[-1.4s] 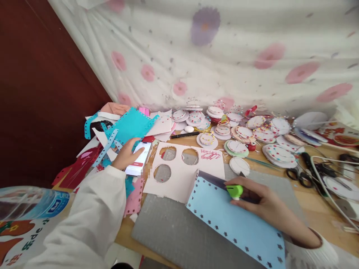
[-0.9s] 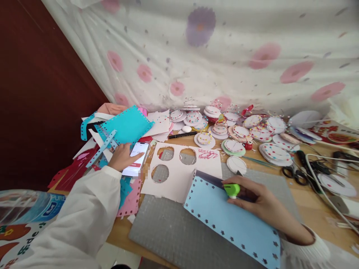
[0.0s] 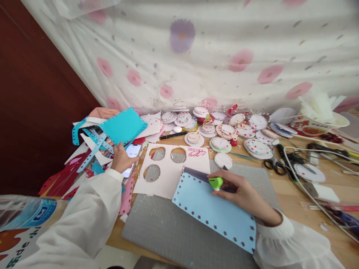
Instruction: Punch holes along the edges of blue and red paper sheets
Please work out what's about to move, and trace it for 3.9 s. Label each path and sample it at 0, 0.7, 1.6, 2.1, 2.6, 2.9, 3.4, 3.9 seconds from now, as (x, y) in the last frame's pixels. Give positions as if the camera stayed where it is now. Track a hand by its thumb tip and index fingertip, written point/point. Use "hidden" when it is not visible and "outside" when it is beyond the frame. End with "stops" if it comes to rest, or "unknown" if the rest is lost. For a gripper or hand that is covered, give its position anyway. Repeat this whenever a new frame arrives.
light blue punched paper sheet: (214, 209) (214, 209) (193, 212) (192, 214) (190, 213) (190, 214) (188, 215) (184, 204)
small green hole punch: (216, 182) (219, 182) (199, 175) (205, 186) (203, 184) (202, 186) (200, 187) (198, 181)
left hand: (138, 157)/(123, 141) (142, 152)/(135, 144) (183, 178)/(181, 182) (184, 181)/(185, 184) (182, 179)/(183, 183) (182, 179)/(183, 183) (183, 176)/(185, 182) (181, 172)/(184, 174)
right hand: (212, 191)/(208, 179) (215, 192)/(210, 179) (198, 173)/(201, 181) (203, 190)/(201, 190) (202, 184)/(202, 191) (199, 183)/(207, 193) (196, 189)/(204, 192) (193, 188)/(198, 187)

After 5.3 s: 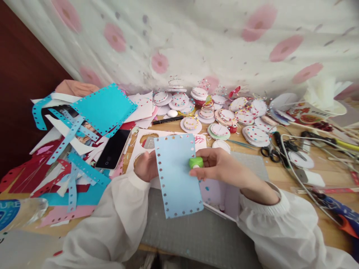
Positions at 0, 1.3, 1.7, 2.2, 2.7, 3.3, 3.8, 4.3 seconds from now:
light blue punched paper sheet: (178, 176) (186, 192) (191, 177) (196, 181) (193, 179) (172, 189) (189, 173) (188, 179)
small green hole punch: (196, 163) (205, 181) (213, 179) (215, 178) (217, 176) (221, 176) (220, 166) (216, 167)
shallow lilac tray for punched bits: (216, 194) (216, 194) (225, 207) (226, 205) (226, 201) stops
right hand: (189, 175)/(192, 171) (198, 189)/(200, 187) (206, 187)/(206, 182) (210, 183)/(209, 182) (215, 184)/(210, 180) (223, 184)/(208, 175) (218, 173)/(212, 163) (213, 176)/(214, 168)

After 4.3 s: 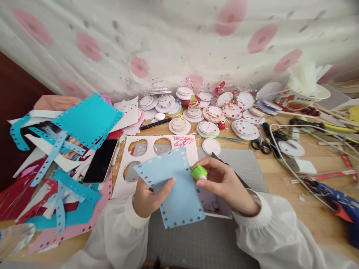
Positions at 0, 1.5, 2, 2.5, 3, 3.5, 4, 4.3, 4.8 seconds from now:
light blue punched paper sheet: (174, 187) (178, 195) (178, 195) (180, 197) (180, 192) (185, 188) (177, 196) (165, 198) (171, 189)
small green hole punch: (199, 173) (194, 182) (195, 181) (196, 182) (201, 186) (201, 185) (199, 182) (195, 184) (199, 179)
shallow lilac tray for punched bits: (210, 200) (210, 200) (210, 200) (210, 200) (210, 200) (219, 216) stops
left hand: (172, 179)/(169, 168) (177, 180)/(178, 170) (177, 181)/(180, 171) (180, 183)/(182, 175) (189, 198)/(186, 184) (206, 196)/(202, 179) (180, 178)/(183, 168) (164, 174)/(167, 165) (176, 185)/(171, 167)
right hand: (195, 183)/(198, 173) (191, 198)/(189, 181) (190, 196)/(191, 182) (192, 193)/(193, 186) (197, 198)/(197, 192) (196, 191)/(200, 191) (196, 188)/(193, 182) (196, 181)/(190, 186) (197, 191)/(194, 179)

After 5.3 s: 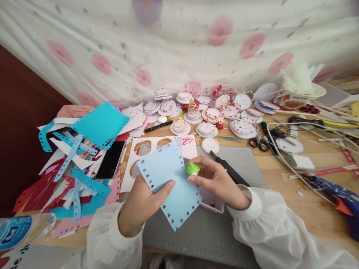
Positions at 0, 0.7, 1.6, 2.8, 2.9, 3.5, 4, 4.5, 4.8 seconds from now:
light blue punched paper sheet: (169, 182) (174, 179) (178, 186) (181, 178) (181, 178) (174, 175) (156, 182) (152, 190) (150, 187)
small green hole punch: (192, 170) (190, 180) (192, 177) (193, 178) (193, 177) (189, 175) (183, 177) (178, 193) (179, 197)
shallow lilac tray for punched bits: (209, 198) (209, 198) (209, 198) (204, 194) (204, 195) (198, 192) stops
left hand: (173, 179)/(174, 165) (174, 175)/(177, 172) (178, 176)/(181, 171) (195, 185)/(192, 173) (195, 185)/(192, 174) (177, 166)/(179, 161) (153, 170)/(158, 162) (149, 179)/(154, 168) (144, 179)/(149, 162)
right hand: (187, 179)/(188, 169) (186, 190)/(183, 180) (188, 186)/(186, 179) (186, 182)/(188, 180) (186, 182)/(188, 179) (187, 181)/(184, 176) (184, 174)/(180, 180) (179, 194)/(177, 188) (180, 200)/(175, 194)

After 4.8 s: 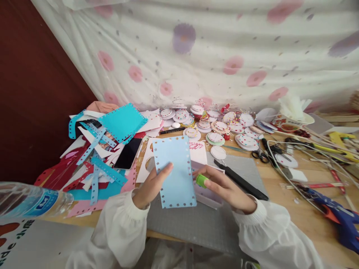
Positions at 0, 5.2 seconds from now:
light blue punched paper sheet: (174, 172) (197, 156)
small green hole punch: (201, 180) (210, 169)
right hand: (203, 181)/(197, 179) (207, 174)/(208, 166)

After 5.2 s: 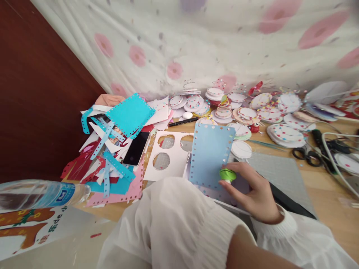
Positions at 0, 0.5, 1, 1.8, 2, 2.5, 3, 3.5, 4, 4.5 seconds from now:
light blue punched paper sheet: (210, 157) (211, 156) (227, 147) (201, 136) (207, 142) (208, 142) (224, 145) (219, 144) (210, 150) (218, 147)
small green hole punch: (227, 176) (227, 175) (243, 172) (214, 168) (215, 170) (214, 171) (211, 173) (210, 171) (213, 176) (222, 175)
shallow lilac tray for punched bits: (216, 192) (216, 192) (216, 192) (216, 192) (216, 192) (216, 192) (216, 192) (216, 192) (225, 193) (226, 196)
right hand: (222, 181)/(224, 171) (221, 181)/(223, 171) (239, 178)/(238, 166) (216, 167)/(214, 169) (216, 170)/(214, 169) (211, 173)/(212, 170) (208, 178)/(210, 173) (208, 173)/(210, 179) (213, 168)/(208, 175) (223, 170)/(222, 176)

